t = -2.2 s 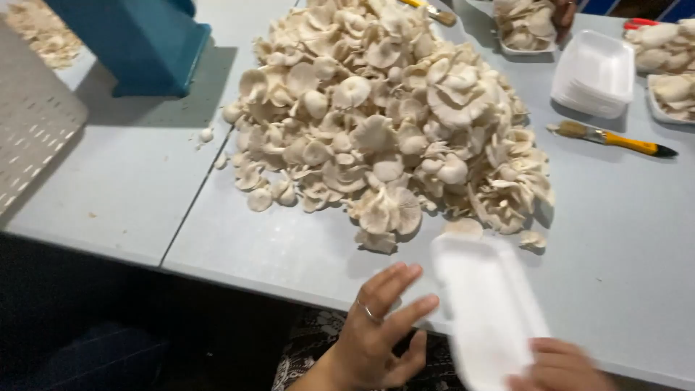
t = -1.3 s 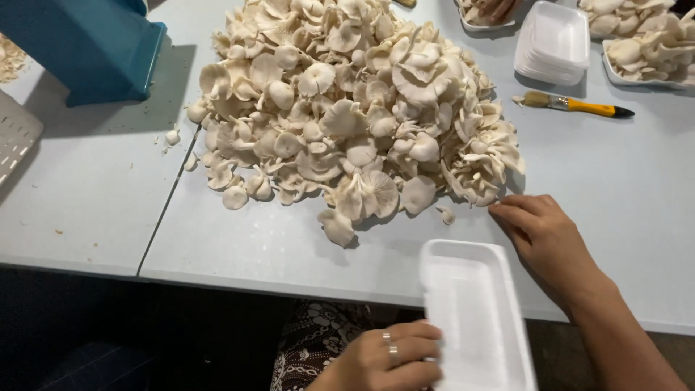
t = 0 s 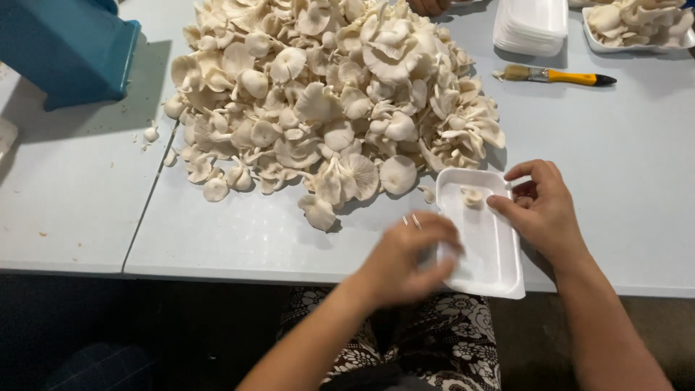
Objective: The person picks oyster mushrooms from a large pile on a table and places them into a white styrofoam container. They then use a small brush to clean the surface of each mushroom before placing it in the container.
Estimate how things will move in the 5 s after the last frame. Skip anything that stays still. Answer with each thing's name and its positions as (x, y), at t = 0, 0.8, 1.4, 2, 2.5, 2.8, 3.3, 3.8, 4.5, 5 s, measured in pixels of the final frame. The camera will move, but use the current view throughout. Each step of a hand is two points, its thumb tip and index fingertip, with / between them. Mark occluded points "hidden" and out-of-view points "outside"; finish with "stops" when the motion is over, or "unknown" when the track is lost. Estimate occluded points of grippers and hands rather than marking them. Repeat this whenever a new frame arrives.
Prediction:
white styrofoam container: (480, 232) (466, 256) (453, 257) (481, 233) (435, 244) (432, 241) (434, 236) (452, 251) (435, 247) (443, 241)
left hand: (455, 259)/(461, 254) (453, 197)/(471, 189) (451, 202)/(468, 180) (408, 202)/(423, 193) (461, 185)/(464, 175) (461, 214)/(438, 207) (370, 112)/(372, 104) (412, 162)/(415, 158) (432, 176)/(424, 181) (412, 185)/(417, 179)
right hand: (491, 199)/(508, 182) (469, 188)/(455, 167) (464, 196)/(456, 190) (497, 177)/(492, 180) (464, 186)/(457, 185) (461, 189)/(454, 190) (466, 187)/(459, 182) (473, 193)/(463, 196) (465, 177)/(456, 169) (472, 158)/(477, 156)

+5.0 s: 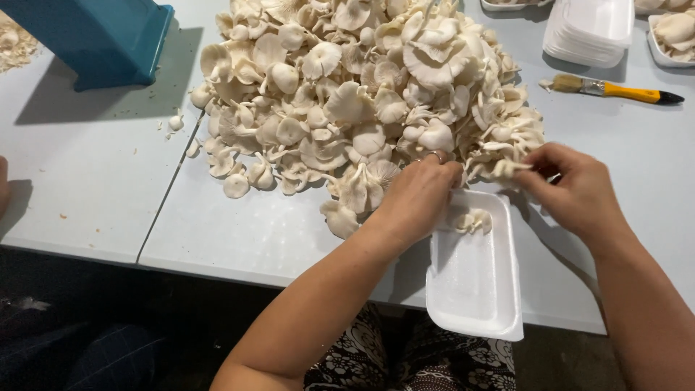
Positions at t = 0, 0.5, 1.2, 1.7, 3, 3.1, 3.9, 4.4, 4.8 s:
white styrofoam container: (474, 264) (475, 264) (473, 264) (473, 258) (458, 268) (457, 268) (449, 270) (447, 273) (440, 274)
curled oyster mushroom: (508, 169) (525, 172) (464, 268) stops
small mushroom fragment: hidden hidden hidden hidden hidden hidden (298, 166) (426, 250) (418, 252)
left hand: (444, 200)/(450, 194) (435, 192)/(447, 194) (439, 189)/(452, 192) (444, 185)/(446, 188) (255, 179)/(257, 170) (252, 183)/(255, 173) (293, 174)/(288, 172) (423, 259)/(415, 249) (262, 196)/(268, 179)
right hand: (515, 176)/(520, 174) (534, 167)/(534, 152) (495, 198)/(494, 191) (488, 196)/(486, 193) (475, 206)/(469, 206) (476, 206)/(469, 205) (470, 209)/(463, 205) (469, 211)/(462, 208) (468, 214)/(459, 211)

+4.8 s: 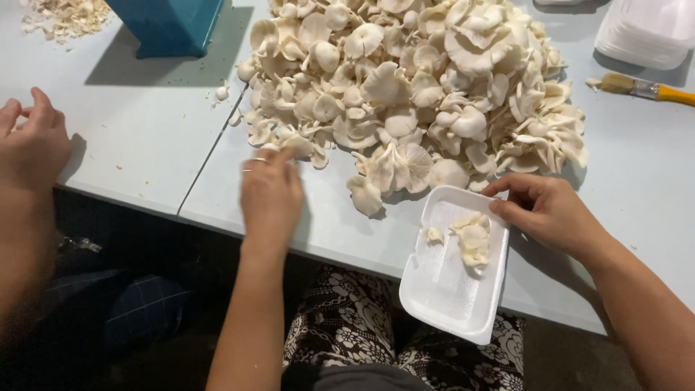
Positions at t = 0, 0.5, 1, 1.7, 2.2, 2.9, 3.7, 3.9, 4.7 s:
white styrofoam container: (456, 263) (460, 263) (463, 261) (465, 263) (465, 263) (468, 262) stops
long-stemmed oyster mushroom: hidden hidden hidden hidden (380, 176) (461, 272) stops
small round-capped mushroom: hidden hidden hidden hidden hidden (324, 165) (332, 151) hidden hidden
left hand: (292, 168)/(299, 154) (313, 163)/(327, 149) (327, 168)/(330, 153) (332, 156)/(333, 162) (369, 172)/(374, 155) (445, 257)/(465, 243) (322, 144)/(321, 149) (341, 151)/(342, 150) (470, 235)/(468, 236)

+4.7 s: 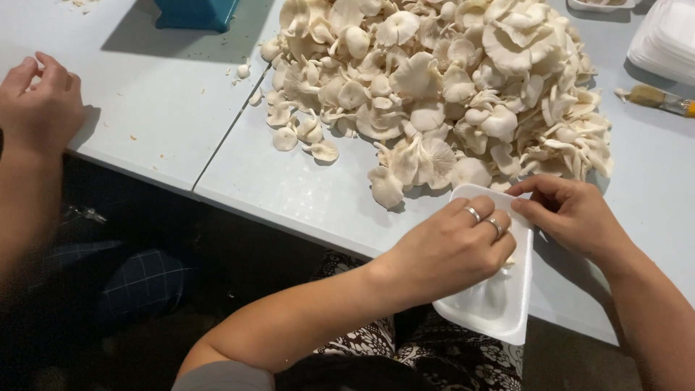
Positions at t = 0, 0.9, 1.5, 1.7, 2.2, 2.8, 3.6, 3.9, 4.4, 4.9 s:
left hand: (496, 235)/(494, 236) (463, 247)/(470, 247) (336, 110)/(358, 107) (304, 97)/(310, 98) (295, 111)/(293, 115) (305, 95)/(302, 98) (447, 154)/(466, 147) (483, 193)/(487, 197) (475, 207)/(479, 214) (307, 102)/(331, 108)

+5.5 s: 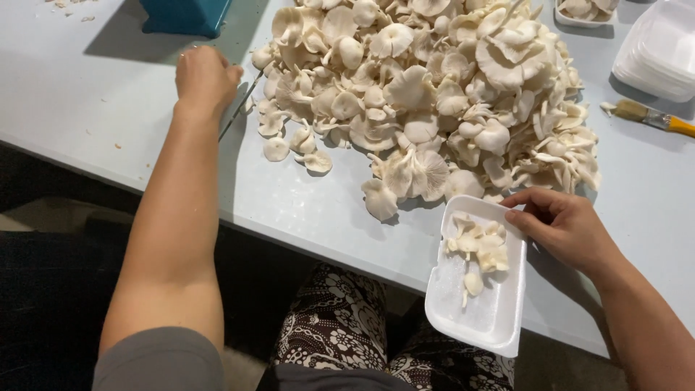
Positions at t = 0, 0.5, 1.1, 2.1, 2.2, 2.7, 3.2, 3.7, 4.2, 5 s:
small button-shaped mushroom: (238, 65) (240, 55) hidden hidden hidden (463, 261) stops
left hand: (234, 71)/(222, 87) (244, 55)/(235, 53) (416, 82)/(404, 87) (470, 260)/(473, 262) (453, 262)/(476, 250) (283, 125)/(268, 116) (268, 144)/(267, 138) (377, 78)/(378, 83) (505, 183)/(503, 190) (491, 196)/(497, 189)

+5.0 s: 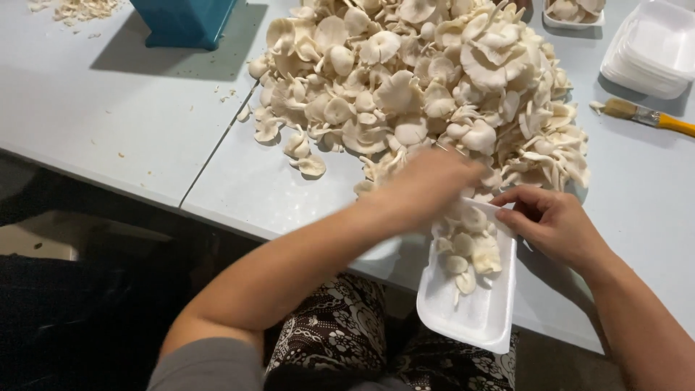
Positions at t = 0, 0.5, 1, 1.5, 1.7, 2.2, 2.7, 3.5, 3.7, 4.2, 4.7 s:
yellow-handled brush: (662, 121) (662, 121) (662, 121) (662, 121) (662, 121) (662, 121) (662, 121) (656, 122) (653, 119) (677, 179) (642, 207)
thin-stemmed oyster mushroom: hidden hidden hidden hidden hidden hidden (258, 115) (258, 115) (257, 107) (256, 89) (306, 153)
left hand: (477, 197)/(484, 191) (247, 91)/(249, 93) (238, 104)/(241, 107) (339, 80)/(338, 87) (422, 120)/(396, 147) (444, 233)/(450, 233) (379, 163)/(374, 188) (218, 74)/(213, 67) (231, 89)/(233, 89) (245, 90)/(248, 87) (271, 116)/(280, 115)
right hand: (500, 216)/(493, 211) (498, 214)/(491, 210) (497, 214)/(491, 208) (498, 214)/(491, 209) (498, 214)/(490, 210) (497, 214)/(491, 208) (498, 213)/(491, 208) (661, 114)/(668, 118) (658, 136)/(670, 117) outside/(674, 211) (689, 206)/(650, 194)

